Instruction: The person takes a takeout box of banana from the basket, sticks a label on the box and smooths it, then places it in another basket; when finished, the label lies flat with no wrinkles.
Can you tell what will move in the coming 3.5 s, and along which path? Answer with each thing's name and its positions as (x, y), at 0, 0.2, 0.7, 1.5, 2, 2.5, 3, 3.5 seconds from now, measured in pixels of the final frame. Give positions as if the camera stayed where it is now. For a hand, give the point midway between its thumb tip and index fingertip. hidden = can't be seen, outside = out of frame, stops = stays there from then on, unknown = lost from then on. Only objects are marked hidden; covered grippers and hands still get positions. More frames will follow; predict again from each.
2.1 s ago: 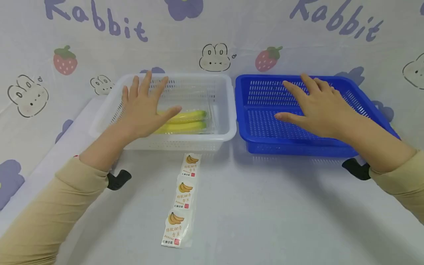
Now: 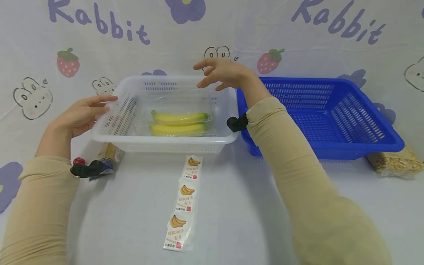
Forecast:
clear plastic box of bananas: (180, 116) (180, 116) (180, 116) (180, 117) (179, 116) (178, 113) (179, 110) (175, 97)
right hand: (201, 82) (202, 89) (205, 100) (203, 105) (202, 103) (202, 97) (202, 93) (206, 78)

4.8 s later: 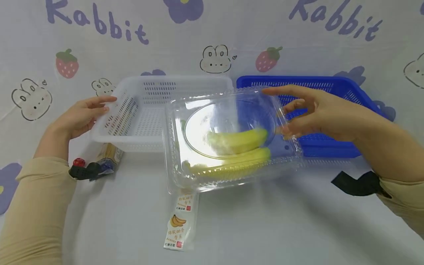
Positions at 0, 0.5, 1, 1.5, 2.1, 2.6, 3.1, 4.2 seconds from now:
clear plastic box of bananas: (232, 141) (251, 172) (254, 203) (261, 197) stops
left hand: (128, 107) (127, 106) (127, 106) (128, 106) (121, 98) (128, 85) (178, 119) (188, 160)
right hand: (270, 114) (294, 140) (291, 166) (294, 168) stops

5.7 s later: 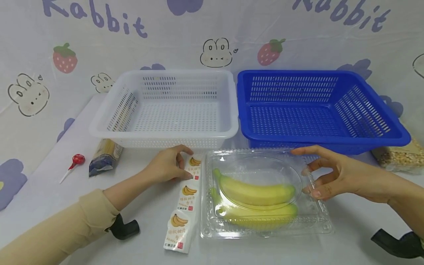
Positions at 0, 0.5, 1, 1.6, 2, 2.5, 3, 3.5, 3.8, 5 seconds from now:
strip of banana labels: (186, 201) (188, 203) (181, 205) (196, 187) (231, 194) (250, 196) (257, 197) (260, 196) (260, 195) (234, 182)
single banana label sticker: (193, 168) (193, 170) (186, 168) (205, 152) (238, 151) (251, 156) (255, 157) (255, 158) (253, 159) (255, 150)
left hand: (198, 162) (193, 168) (191, 162) (207, 146) (235, 145) (248, 147) (251, 146) (247, 142) (244, 142) (222, 129)
right hand: (297, 167) (298, 167) (299, 166) (306, 155) (290, 136) (258, 144) (257, 142) (257, 144) (258, 146) (276, 136)

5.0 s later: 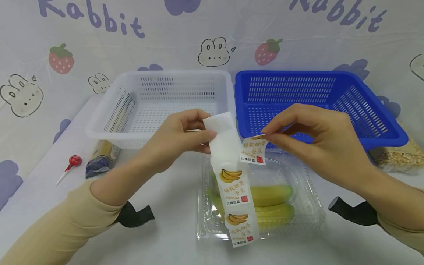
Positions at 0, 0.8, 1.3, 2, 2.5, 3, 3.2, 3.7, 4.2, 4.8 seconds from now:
strip of banana labels: (233, 183) (169, 187) (164, 203) (180, 196) (180, 199) (182, 204) stops
single banana label sticker: (254, 151) (256, 151) (254, 154) (252, 160) (253, 170) (256, 173) stops
left hand: (220, 130) (178, 139) (179, 164) (184, 159) (185, 162) (184, 160) (185, 162) (212, 159) (241, 165) (250, 174)
right hand: (274, 136) (268, 139) (265, 142) (259, 149) (258, 158) (258, 160) (257, 162) (255, 163) (253, 165) (253, 167)

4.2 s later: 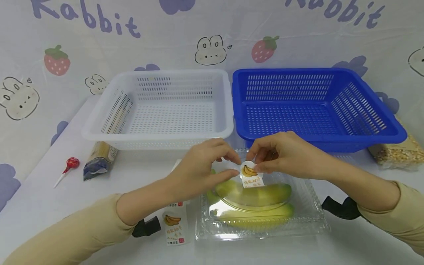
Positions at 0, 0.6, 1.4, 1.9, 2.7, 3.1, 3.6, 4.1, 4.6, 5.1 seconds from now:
left hand: (239, 165) (248, 173) (247, 175) (248, 177) (249, 176) (247, 171) (249, 182) (245, 177) (239, 171) (218, 159)
right hand: (251, 164) (251, 166) (250, 165) (254, 172) (253, 176) (253, 169) (253, 179) (254, 177) (269, 162) (315, 124)

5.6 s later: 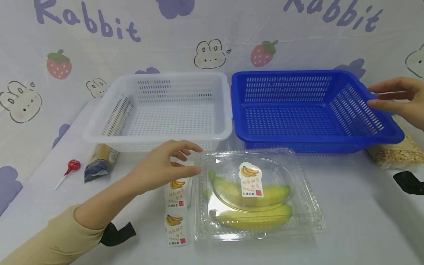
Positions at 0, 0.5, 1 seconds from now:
right hand: (357, 95) (369, 100) unknown

